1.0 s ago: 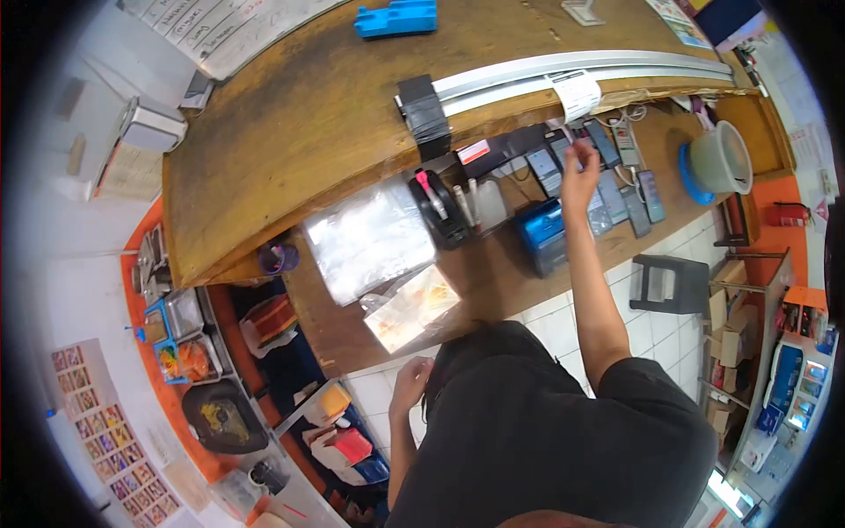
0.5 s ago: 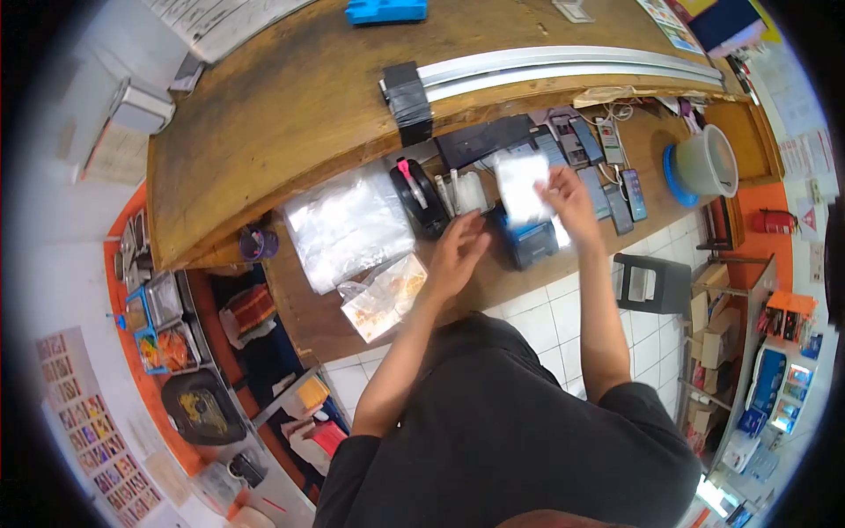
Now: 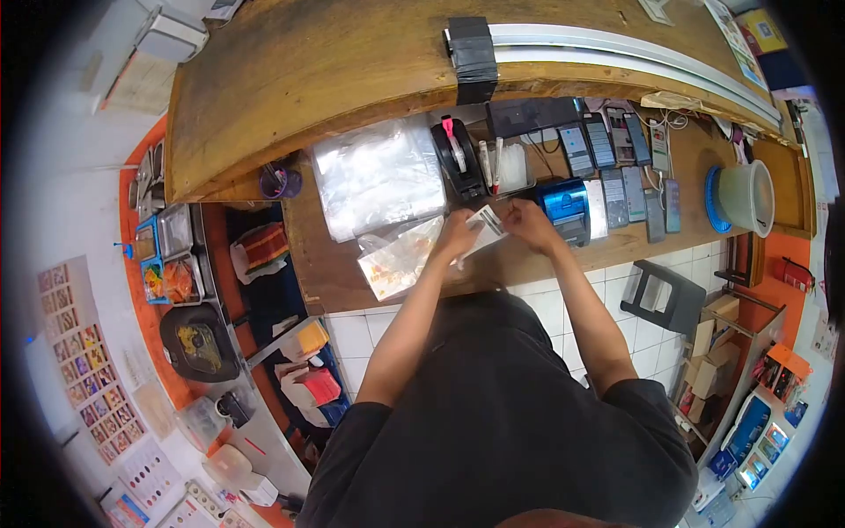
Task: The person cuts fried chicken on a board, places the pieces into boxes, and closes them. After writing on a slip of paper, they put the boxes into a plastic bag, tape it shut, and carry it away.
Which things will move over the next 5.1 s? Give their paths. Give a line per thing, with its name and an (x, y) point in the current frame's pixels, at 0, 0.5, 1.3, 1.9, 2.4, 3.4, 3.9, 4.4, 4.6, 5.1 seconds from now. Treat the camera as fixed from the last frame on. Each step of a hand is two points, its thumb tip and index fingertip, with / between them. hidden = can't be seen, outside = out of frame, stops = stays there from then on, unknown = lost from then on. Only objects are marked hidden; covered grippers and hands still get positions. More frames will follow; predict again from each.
white paper slip: (483, 230) (475, 226) (504, 254) (418, 281) (417, 280) (313, 25) (308, 13) stops
clear plastic bag of food boxes: (400, 259) (400, 259) (400, 259) (402, 261) (400, 260) (307, 17) outside stops
left hand: (479, 222)/(474, 217) (474, 217)/(475, 213) (487, 226)/(492, 229) (392, 287)/(383, 277) (372, 289)/(358, 278) (380, 307)/(397, 299) (425, 300)/(430, 300) (496, 309)/(487, 295) (545, 318)/(541, 300) (529, 304)/(528, 300)
right hand: (500, 222)/(503, 218) (478, 203)/(479, 205) (523, 275)/(525, 275) (443, 268)/(448, 259) (416, 266)/(417, 242) outside (523, 348)/(526, 340) (566, 406)/(568, 394) (579, 398)/(581, 392) (588, 416)/(588, 409)

